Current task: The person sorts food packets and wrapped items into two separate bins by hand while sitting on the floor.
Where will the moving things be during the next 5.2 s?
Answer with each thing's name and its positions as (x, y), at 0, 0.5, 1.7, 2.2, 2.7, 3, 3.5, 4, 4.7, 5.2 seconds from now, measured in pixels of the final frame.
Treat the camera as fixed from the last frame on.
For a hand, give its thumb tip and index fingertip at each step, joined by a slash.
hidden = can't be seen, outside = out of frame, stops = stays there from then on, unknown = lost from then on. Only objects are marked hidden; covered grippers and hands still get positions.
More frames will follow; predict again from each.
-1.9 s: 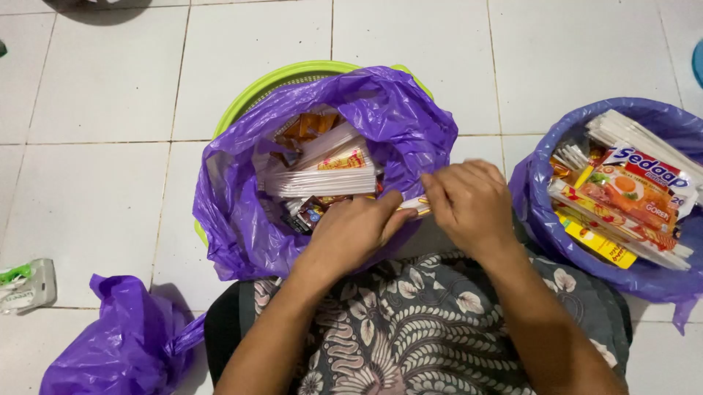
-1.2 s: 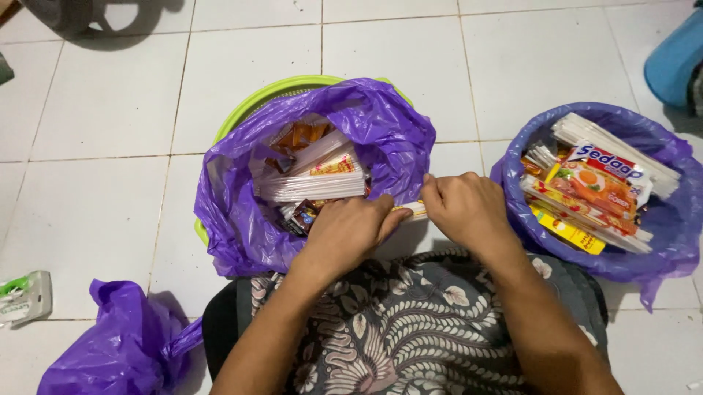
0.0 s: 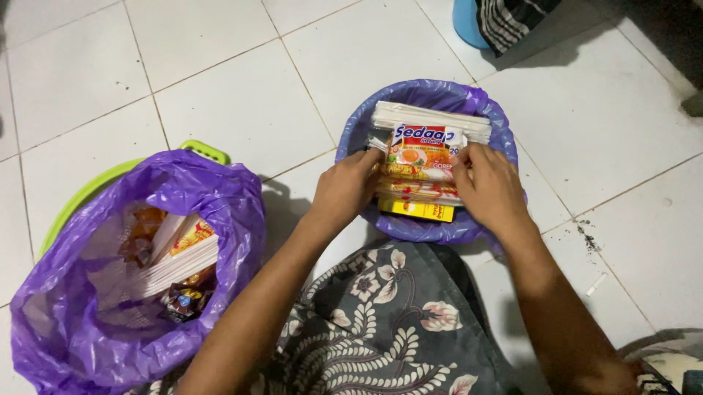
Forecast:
pleated white noodle wrapper with yellow print: (176, 267) (176, 267) (176, 267) (176, 267) (151, 265) (172, 274) (134, 281) (167, 271) (189, 231) (210, 247)
left hand: (378, 176)/(379, 160) (384, 176)/(382, 165) (145, 279)/(110, 252) (118, 291)/(76, 261) (119, 287)/(83, 255) (118, 286)/(85, 257) (93, 290)/(73, 271) (137, 283)/(126, 271) (162, 240)/(123, 216) (195, 248)/(206, 239)
right hand: (456, 159)/(464, 160) (451, 164)/(462, 167) (225, 236)/(227, 192) (149, 274)/(123, 224) (195, 252)/(168, 229) (206, 265)/(200, 250) (168, 266)/(144, 247) (184, 270)/(176, 250) (212, 236)/(215, 219) (210, 252)/(213, 241)

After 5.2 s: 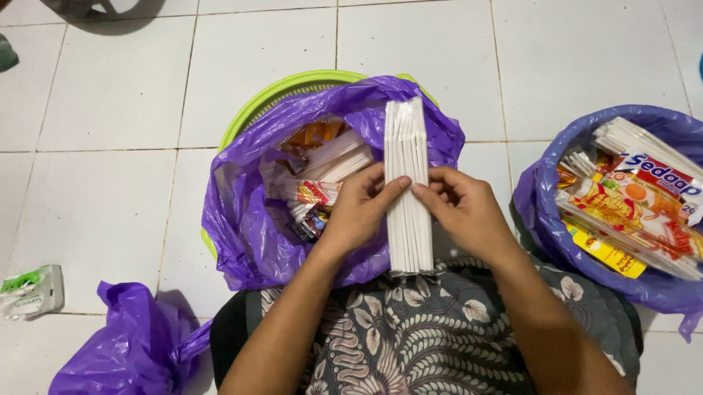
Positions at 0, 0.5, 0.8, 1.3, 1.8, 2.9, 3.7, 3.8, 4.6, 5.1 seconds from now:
pleated white noodle wrapper with yellow print: (408, 187) (425, 188) (438, 170) (410, 169) (424, 219) (410, 162) (409, 202) (408, 201) (391, 190) (377, 200)
left hand: (405, 182)/(410, 178) (418, 206)/(409, 195) (434, 222)/(420, 178) (375, 188)/(371, 181) (418, 213)/(393, 221) (379, 176)/(354, 137) (406, 201)/(393, 198) (407, 199)/(395, 198) (408, 197)/(386, 202) (386, 187)/(375, 191)
right hand: (416, 193)/(415, 183) (423, 186)/(442, 200) (432, 178)/(439, 195) (430, 188)/(429, 183) (424, 182)/(439, 207) (432, 179)/(432, 171) (409, 215)/(420, 204) (410, 212)/(420, 200) (409, 209)/(406, 191) (402, 227)/(391, 206)

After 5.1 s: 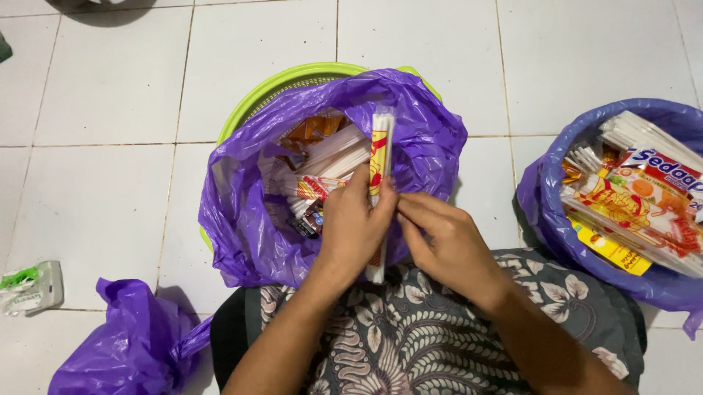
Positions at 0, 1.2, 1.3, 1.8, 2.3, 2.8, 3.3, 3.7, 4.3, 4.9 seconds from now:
pleated white noodle wrapper with yellow print: (379, 192) (416, 209) (418, 208) (427, 213) (426, 220) (454, 225) (503, 272) (550, 284) (647, 245) (687, 173)
left hand: (389, 179)/(378, 183) (400, 194)/(377, 213) (400, 193)/(375, 212) (413, 202)/(398, 218) (419, 204)/(401, 220) (430, 204)/(414, 213) (483, 244)/(456, 242) (552, 254)/(506, 257) (630, 227)/(579, 221) (658, 159)/(642, 134)
right hand: (406, 221)/(395, 199) (444, 169)/(456, 199) (443, 169)/(456, 198) (414, 185)/(425, 201) (423, 183)/(433, 208) (482, 173)/(493, 209) (528, 219)/(533, 246) (567, 230)/(564, 257) (687, 209)/(673, 228) outside

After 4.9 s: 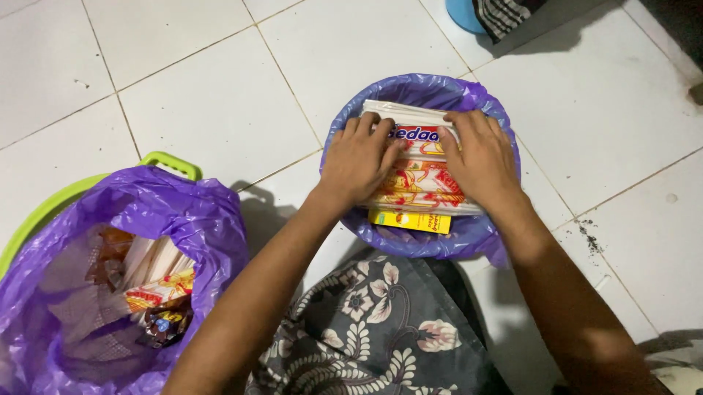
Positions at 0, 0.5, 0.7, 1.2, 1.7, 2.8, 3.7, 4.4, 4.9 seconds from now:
folded noodle wrapper with red lettering: (159, 292) (159, 292) (159, 292) (159, 292) (159, 292) (171, 278) (122, 324) outside outside
left hand: (402, 145)/(390, 125) (407, 154)/(404, 110) (382, 165)/(378, 120) (246, 236)/(215, 185) (113, 294)/(65, 257) (94, 300)/(37, 270) (90, 343)/(76, 332) outside outside
right hand: (443, 132)/(450, 118) (431, 132)/(443, 101) (425, 139)/(439, 103) (324, 187)/(337, 134) (186, 241)/(194, 185) (191, 272)/(187, 257) (183, 300)/(166, 282) (75, 381)/(52, 358) outside

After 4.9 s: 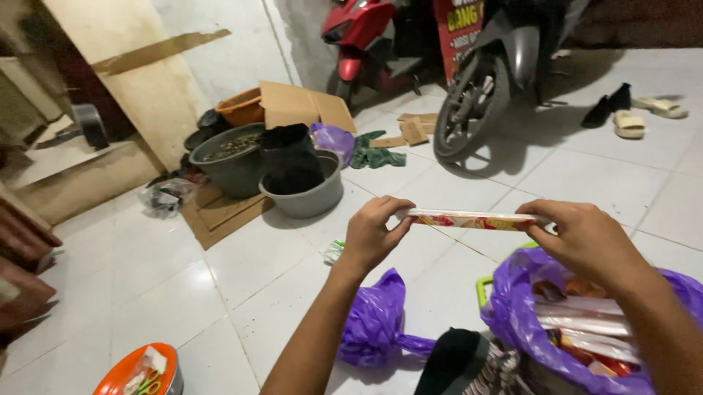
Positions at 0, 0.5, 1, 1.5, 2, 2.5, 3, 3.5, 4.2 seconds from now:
folded noodle wrapper with red lettering: (472, 219) (473, 219) (579, 262) (682, 303) (684, 285) (678, 298) (666, 287) (657, 270) (644, 310)
left hand: (411, 218)/(412, 208) (411, 218)/(411, 207) (502, 248)/(505, 237) (630, 284)/(636, 262) (660, 302)/(653, 306) (661, 314)/(652, 307) (655, 310)/(650, 294) (631, 296)/(633, 274) (623, 288)/(610, 286)
right hand: (521, 229)/(519, 218) (522, 225)/(521, 216) (648, 287)/(635, 269) outside (695, 311)/(701, 309) (675, 315)/(692, 317) (676, 313)/(676, 298) (669, 310)/(679, 290) (671, 359)/(680, 354)

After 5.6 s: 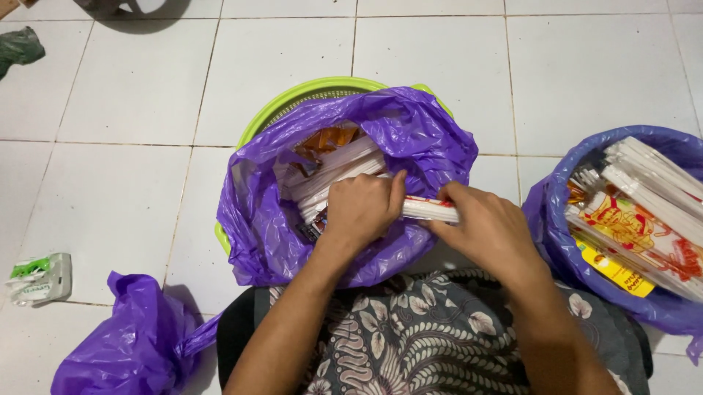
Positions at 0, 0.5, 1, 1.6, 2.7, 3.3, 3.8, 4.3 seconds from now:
folded noodle wrapper with red lettering: (423, 208) (424, 218) (428, 220) (467, 243) (503, 261) (506, 285) (619, 226) (645, 194)
left hand: (406, 176)/(384, 200) (422, 194)/(404, 216) (425, 193)/(401, 216) (448, 248)/(439, 229) (475, 270)/(463, 249) (500, 304)/(479, 274) (568, 225)/(604, 204) (620, 206)/(641, 167)
right hand: (432, 224)/(445, 199) (428, 190)/(440, 202) (434, 194)/(448, 218) (475, 243)/(494, 245) (534, 273)/(544, 262) (515, 298)/(527, 274) (648, 252)/(654, 222) (644, 217)/(680, 183)

